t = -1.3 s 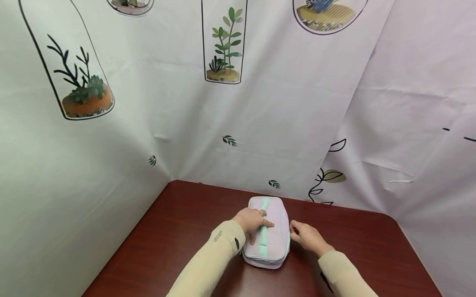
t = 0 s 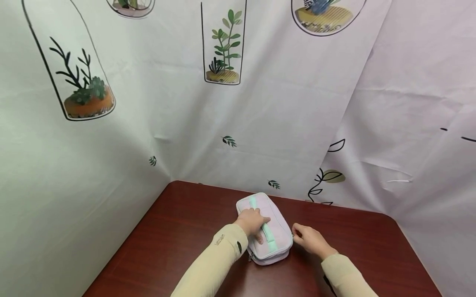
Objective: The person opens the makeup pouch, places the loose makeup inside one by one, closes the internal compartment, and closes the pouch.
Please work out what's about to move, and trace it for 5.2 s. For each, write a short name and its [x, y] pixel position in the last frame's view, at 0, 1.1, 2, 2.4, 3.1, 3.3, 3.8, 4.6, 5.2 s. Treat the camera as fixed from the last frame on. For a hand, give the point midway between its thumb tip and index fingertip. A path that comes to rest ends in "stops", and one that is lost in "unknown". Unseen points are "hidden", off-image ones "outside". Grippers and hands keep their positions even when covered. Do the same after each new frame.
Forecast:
left hand: [264, 234] [265, 230] [257, 226] [258, 229] [260, 227] [262, 226] [262, 225] [264, 222] [267, 219]

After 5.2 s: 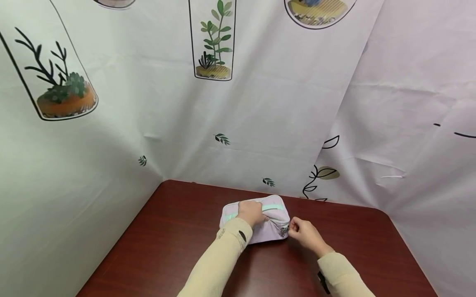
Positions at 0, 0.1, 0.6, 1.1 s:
left hand: [261, 218] [261, 218] [262, 222] [226, 207]

